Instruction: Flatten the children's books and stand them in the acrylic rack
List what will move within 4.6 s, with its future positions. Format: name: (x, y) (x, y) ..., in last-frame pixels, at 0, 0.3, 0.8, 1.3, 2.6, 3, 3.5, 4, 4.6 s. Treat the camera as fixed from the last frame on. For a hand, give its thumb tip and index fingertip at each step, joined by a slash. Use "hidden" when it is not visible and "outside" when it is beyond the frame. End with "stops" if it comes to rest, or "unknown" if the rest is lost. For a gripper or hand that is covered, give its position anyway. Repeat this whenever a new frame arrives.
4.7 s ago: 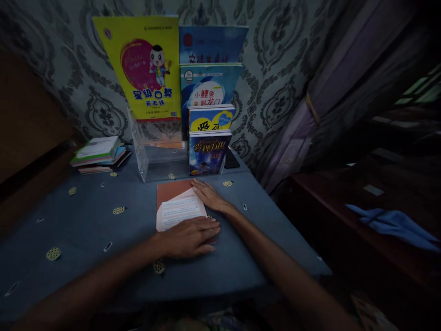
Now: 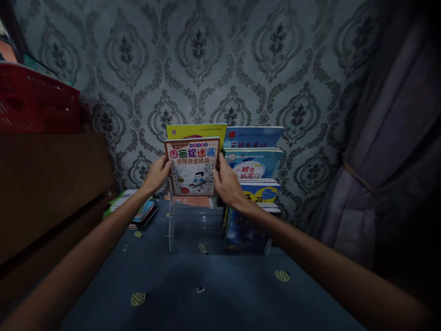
brown-bordered children's picture book: (193, 167) (194, 179) stops
left hand: (172, 161)/(175, 163) (174, 168)/(175, 170) (173, 167)/(174, 169) (173, 166)/(174, 169) (173, 167)/(172, 173) (173, 167)/(172, 173) (172, 168)/(173, 173) (172, 169)/(173, 174) (170, 170)/(170, 176)
right hand: (213, 169)/(213, 151) (214, 182)/(210, 164) (207, 196)/(203, 183) (208, 196)/(204, 184) (207, 199)/(201, 189) (207, 199)/(201, 189) (207, 203)/(201, 192) (209, 218)/(202, 206) (212, 289)/(202, 270)

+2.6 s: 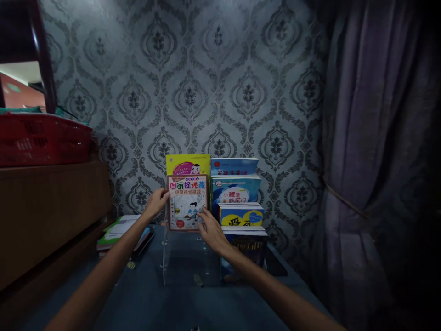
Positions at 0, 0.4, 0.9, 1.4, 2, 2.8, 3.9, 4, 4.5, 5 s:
left hand: (168, 193)/(167, 198) (168, 193)/(167, 198) (168, 194)/(168, 198) (167, 194)/(168, 199) (166, 195)/(165, 201) (166, 196)/(165, 202) (131, 245)/(129, 234) (130, 246)/(127, 234) (127, 251)/(126, 240) (120, 248)/(127, 241)
right hand: (199, 223)/(194, 213) (199, 224)/(194, 213) (199, 228)/(194, 217) (201, 243)/(194, 231) (204, 323)/(194, 303) outside/(199, 330) outside outside outside outside

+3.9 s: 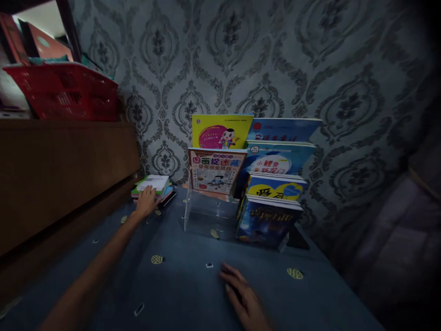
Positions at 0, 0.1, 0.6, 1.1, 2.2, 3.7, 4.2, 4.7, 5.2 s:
thin white booklet with gray square: (154, 184) (153, 183) (154, 185) (153, 188) (182, 279) (212, 282) (215, 284) (215, 283) (212, 283)
left hand: (159, 198)/(157, 190) (158, 199)/(156, 189) (156, 202)/(154, 194) (150, 199)/(156, 195) (168, 256)/(171, 248) (189, 265)/(190, 253) (190, 264)/(191, 253) (208, 273)/(213, 260) (187, 269)/(194, 257)
right hand: (226, 285)/(218, 274) (226, 284)/(218, 275) (225, 286)/(217, 276) (226, 289)/(218, 278) (225, 288)/(215, 277) (204, 288)/(197, 267) (233, 282)/(228, 261) stops

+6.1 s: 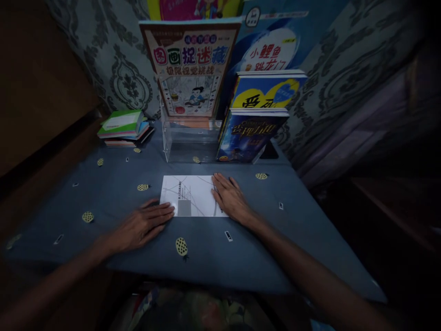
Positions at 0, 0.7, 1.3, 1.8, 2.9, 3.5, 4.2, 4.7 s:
thin white booklet with gray square: (194, 196) (195, 196) (193, 196) (192, 199) (192, 202) (183, 195) (183, 194) (190, 195)
left hand: (163, 226)/(178, 215) (195, 192)/(199, 184) (211, 188)/(214, 179) (222, 197)/(226, 187) (210, 237)/(223, 229) (175, 234)/(188, 222) (185, 221)/(193, 205) (190, 211)/(201, 195)
right hand: (213, 190)/(209, 178) (213, 190)/(209, 178) (223, 178)/(217, 166) (224, 178)/(217, 168) (221, 184)/(213, 182) (211, 201)/(206, 203) (205, 212)/(197, 196) (201, 231)/(194, 217)

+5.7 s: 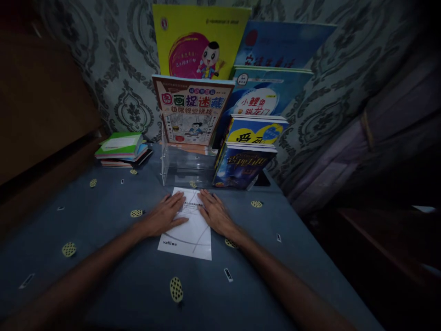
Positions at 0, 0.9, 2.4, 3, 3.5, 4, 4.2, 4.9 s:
thin white booklet with gray square: (187, 222) (187, 222) (188, 220) (194, 199) (195, 186) (191, 172) (190, 169) (189, 112)
left hand: (186, 220)/(187, 199) (166, 251)/(175, 225) (177, 211)/(177, 203) (177, 192)/(178, 186) (178, 186)/(181, 180) (177, 176)/(177, 172) (176, 169)/(177, 167) (167, 101)/(169, 98)
right hand: (199, 207)/(196, 194) (196, 210)/(197, 196) (203, 253)/(201, 225) (213, 199)/(212, 184) (215, 191)/(209, 185) (210, 177)/(205, 177) (211, 170)/(205, 171) (220, 106)/(213, 112)

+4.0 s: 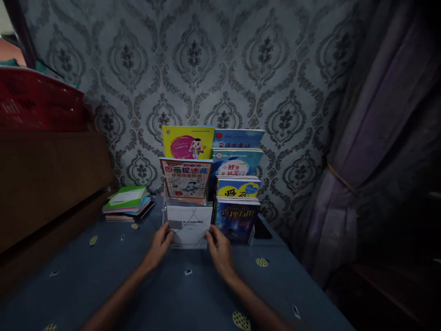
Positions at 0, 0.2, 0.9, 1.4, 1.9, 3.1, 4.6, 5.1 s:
thin white booklet with gray square: (189, 226) (187, 222) (184, 179) (184, 180) (186, 177) stops
left hand: (176, 231)/(176, 226) (174, 223)/(176, 220) (169, 173)/(171, 169) (168, 178)/(170, 178) (169, 180)/(168, 175) (173, 180)/(169, 174) (172, 174)/(169, 172) (172, 172)/(168, 176)
right hand: (206, 231)/(202, 231) (206, 224)/(201, 224) (205, 176)/(201, 179) (202, 180)/(196, 178) (198, 186)/(203, 173) (196, 188)/(197, 175) stops

